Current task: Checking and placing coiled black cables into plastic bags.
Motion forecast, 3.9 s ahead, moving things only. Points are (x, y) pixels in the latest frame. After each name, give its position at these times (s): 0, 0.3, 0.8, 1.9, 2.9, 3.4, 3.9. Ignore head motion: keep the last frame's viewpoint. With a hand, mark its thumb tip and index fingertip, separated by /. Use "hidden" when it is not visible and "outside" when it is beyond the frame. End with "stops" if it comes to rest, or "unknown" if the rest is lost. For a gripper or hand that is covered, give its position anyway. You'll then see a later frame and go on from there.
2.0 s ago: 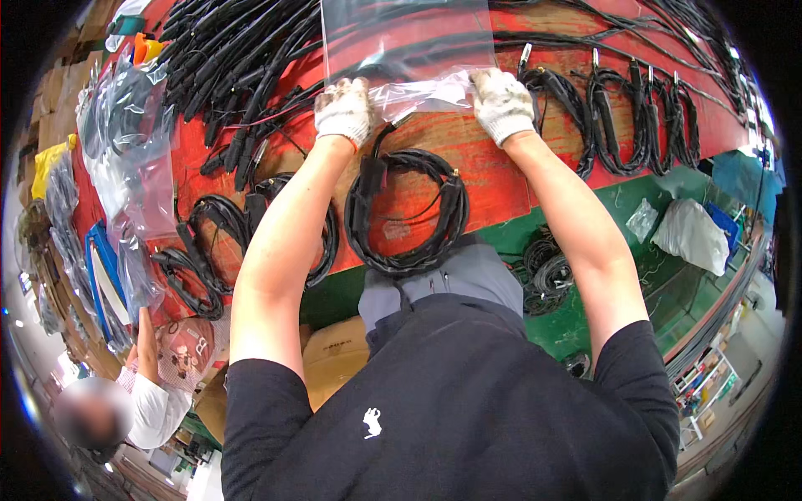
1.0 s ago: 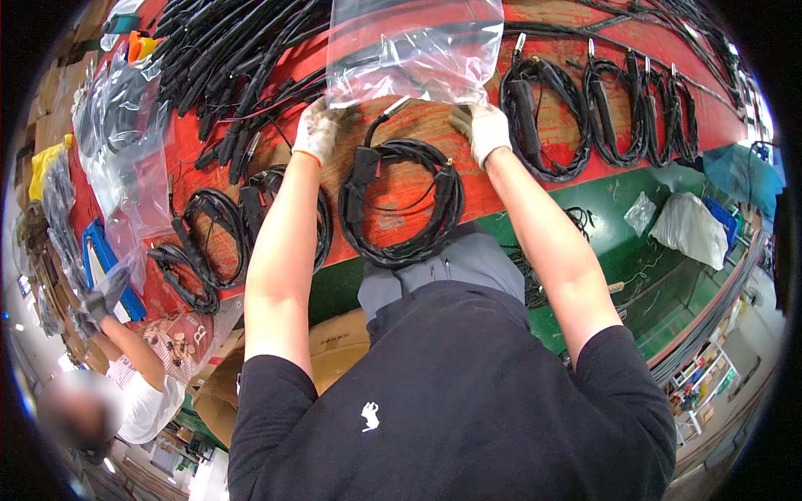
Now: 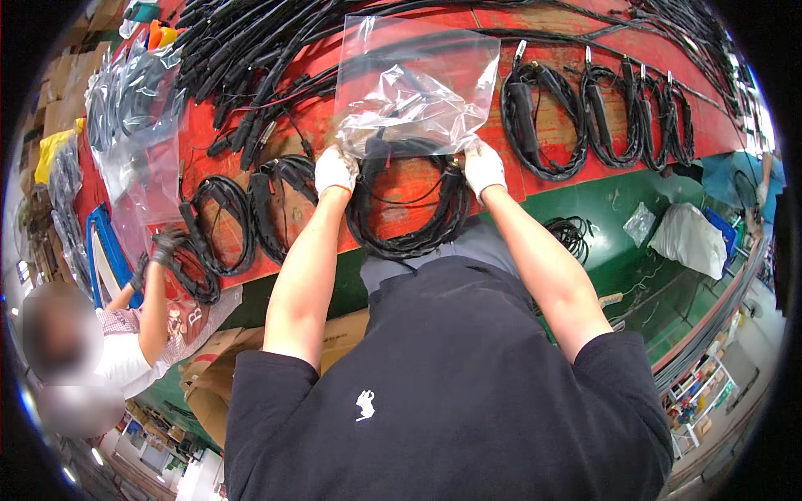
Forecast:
clear plastic bag: (415, 88) (411, 90) (417, 86) (420, 87) (426, 99) (433, 99) (427, 111)
left hand: (349, 153)/(345, 157) (346, 158)/(347, 153) (353, 154)/(345, 153) (334, 127)/(334, 121) (361, 162)/(349, 168) (349, 158)/(351, 163) (351, 168)/(359, 173)
right hand: (469, 145)/(470, 148) (482, 146)/(474, 148) (474, 140)/(486, 144) (475, 140)/(479, 128) (477, 173)/(473, 176) (483, 174)/(483, 178) (482, 192)/(478, 198)

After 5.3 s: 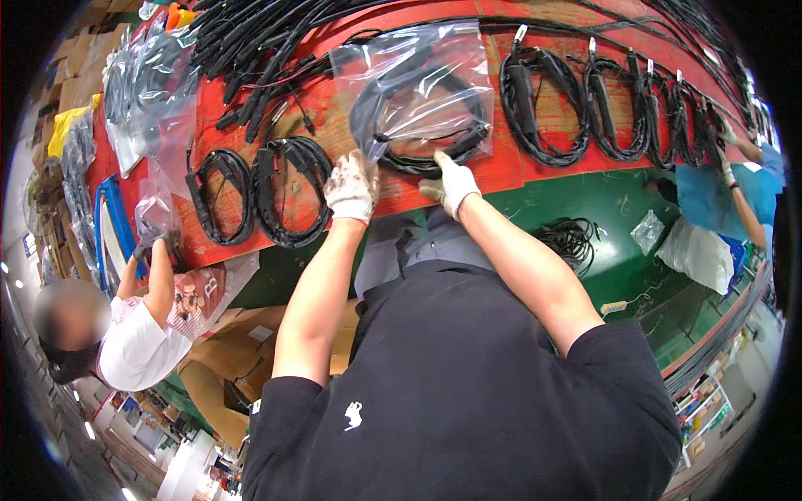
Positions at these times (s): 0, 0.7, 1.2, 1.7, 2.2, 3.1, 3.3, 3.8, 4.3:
clear plastic bag: (414, 90) (407, 93) (410, 93) (407, 91) (415, 94) (441, 106) (420, 112) (205, 170) (113, 152)
coiled black cable: (417, 119) (414, 115) (415, 114) (419, 116) (423, 121) (446, 131) (402, 122) (166, 209) (106, 165)
left hand: (373, 166)/(358, 160) (369, 155)/(359, 166) (367, 155)/(358, 159) (386, 172)/(377, 173) (398, 180)/(387, 178) (375, 166)/(366, 162) (314, 133)/(310, 129) (138, 234)/(145, 227) (78, 175)/(86, 172)
right hand: (441, 148)/(435, 162) (403, 157)/(399, 150) (384, 145)/(378, 157) (467, 118)/(490, 117) (501, 123)/(506, 111) (531, 141)/(530, 134) (537, 81)/(529, 72) (301, 21)/(284, 30) (106, 59)/(119, 54)

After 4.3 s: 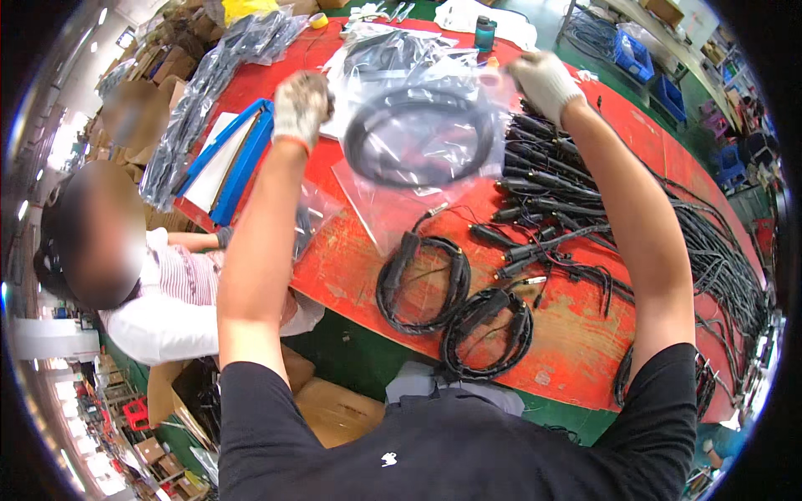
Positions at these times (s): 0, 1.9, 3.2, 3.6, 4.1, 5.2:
clear plastic bag: (424, 132) (491, 133) stops
coiled black cable: (417, 138) (481, 126) stops
clear plastic bag: (395, 210) (490, 184) (559, 343) (564, 341) (559, 319) (548, 315)
left hand: (344, 74)/(351, 84) (507, 220)/(511, 204) (529, 386)/(527, 390) (531, 371)/(532, 375) (544, 327)/(543, 327) (538, 295)/(541, 292)
right hand: (527, 68)/(528, 79) (556, 310)/(509, 308) (584, 387)/(583, 380) (588, 389)/(603, 388) (557, 380)/(563, 368) (513, 372)/(526, 358)

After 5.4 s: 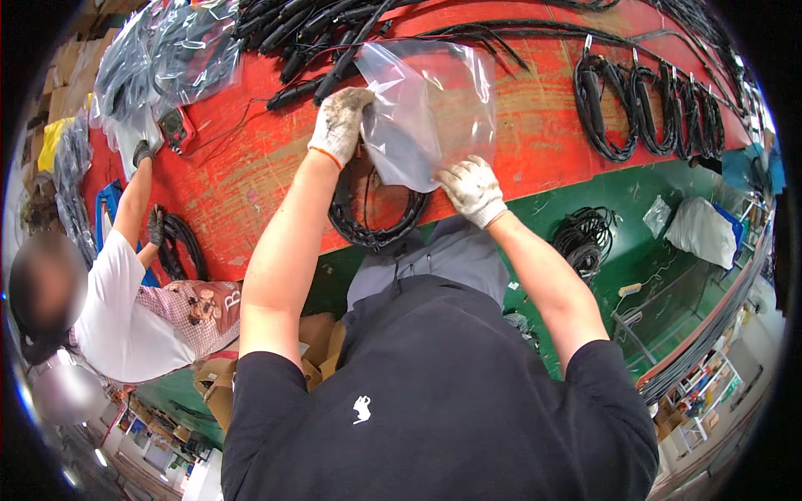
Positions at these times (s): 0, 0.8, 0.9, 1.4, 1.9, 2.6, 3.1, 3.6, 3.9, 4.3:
clear plastic bag: (429, 113) (409, 114) (412, 115) (417, 121) (426, 113) (431, 106) (446, 24) (418, 58) (395, 82) (394, 82)
left hand: (367, 101)/(373, 98) (404, 167)/(403, 160) (408, 171)/(405, 166) (406, 168)/(395, 161) (368, 130)/(353, 126) (368, 111)/(367, 128) (377, 61)/(363, 53) (332, 107)/(330, 107) (325, 147)/(317, 148) (324, 152)/(322, 158)
right hand: (448, 185)/(445, 173) (438, 163)/(449, 159) (449, 166)/(458, 163) (481, 172)/(486, 172) (493, 151)/(502, 153) (514, 150)/(503, 158) (520, 90)/(524, 81) (465, 126)/(473, 120) (446, 151)/(451, 145) (442, 143)/(451, 149)

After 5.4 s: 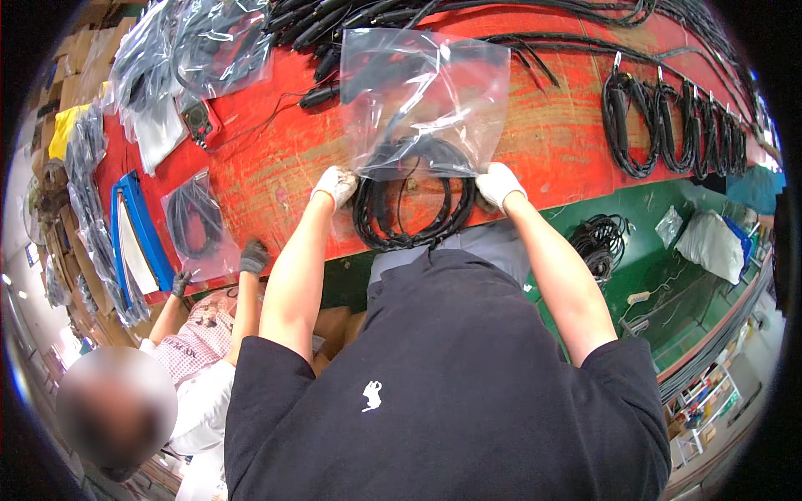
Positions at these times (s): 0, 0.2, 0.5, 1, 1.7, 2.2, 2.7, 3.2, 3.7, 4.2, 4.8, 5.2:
clear plastic bag: (424, 103) (424, 103) (421, 98) (428, 107) (423, 100) (429, 104) (448, 110) (418, 120) (416, 117) (435, 125) (448, 127) (448, 124)
coiled black cable: (414, 193) (414, 193) (414, 193) (414, 193) (414, 193) (414, 193) (414, 193) (414, 193) (419, 181) (458, 167) (469, 162) (464, 145)
left hand: (350, 180)/(351, 181) (354, 181)/(355, 184) (355, 171)/(360, 178) (351, 179)/(352, 186) (359, 177)/(358, 180) (364, 173)/(362, 178) (357, 158)/(350, 157) (338, 194)/(339, 197) (364, 192)/(368, 199) (395, 207)/(393, 216) (410, 207)/(400, 209) (421, 214)/(412, 216)
right hand: (480, 177)/(480, 175) (482, 175)/(481, 179) (487, 160)/(491, 167) (486, 182)/(493, 186) (488, 164)/(484, 174) (488, 178)/(493, 186) (488, 198)/(493, 197) (480, 192)/(490, 199) (417, 248)/(410, 202) (425, 211)/(421, 191) (426, 208)/(450, 179) (412, 186)/(436, 158)

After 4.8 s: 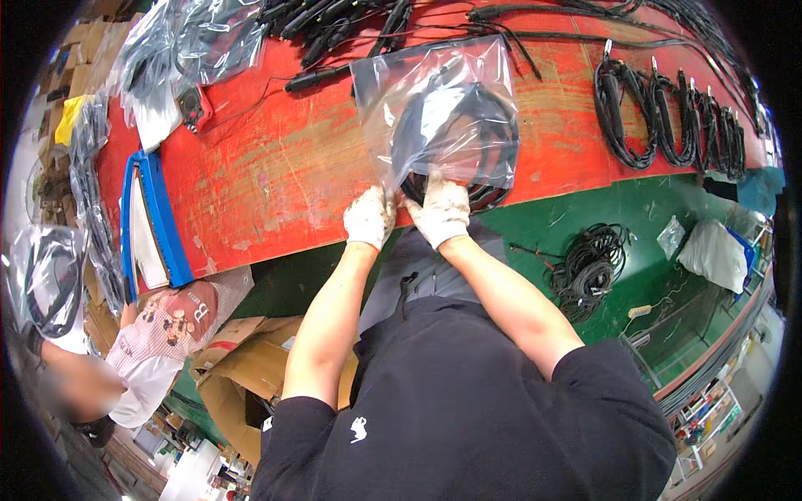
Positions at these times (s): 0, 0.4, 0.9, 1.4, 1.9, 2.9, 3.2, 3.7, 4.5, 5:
clear plastic bag: (436, 115) (437, 112) (434, 112) (430, 113) (439, 112) (188, 173) (138, 170) (227, 201) (216, 192) (216, 192)
coiled black cable: (455, 147) (449, 130) (438, 124) (434, 123) (439, 118) (201, 174) (144, 163) (222, 201) (212, 191) (212, 191)
left hand: (394, 196)/(384, 199) (405, 204)/(397, 207) (403, 197)/(389, 206) (395, 193)/(387, 203) (353, 157)/(346, 164) (169, 218)/(172, 211) (130, 214)/(131, 208) (221, 245)/(218, 242) (348, 139)/(337, 113) (464, 186)/(454, 158)
right hand: (411, 198)/(437, 169) (396, 174)/(423, 146) (409, 177)/(413, 167) (496, 161)/(511, 167) (532, 107)/(546, 126) (261, 49)/(280, 54) (164, 101)/(183, 101) (284, 251)/(298, 243) (520, 220)/(525, 221) (639, 149)/(672, 139)

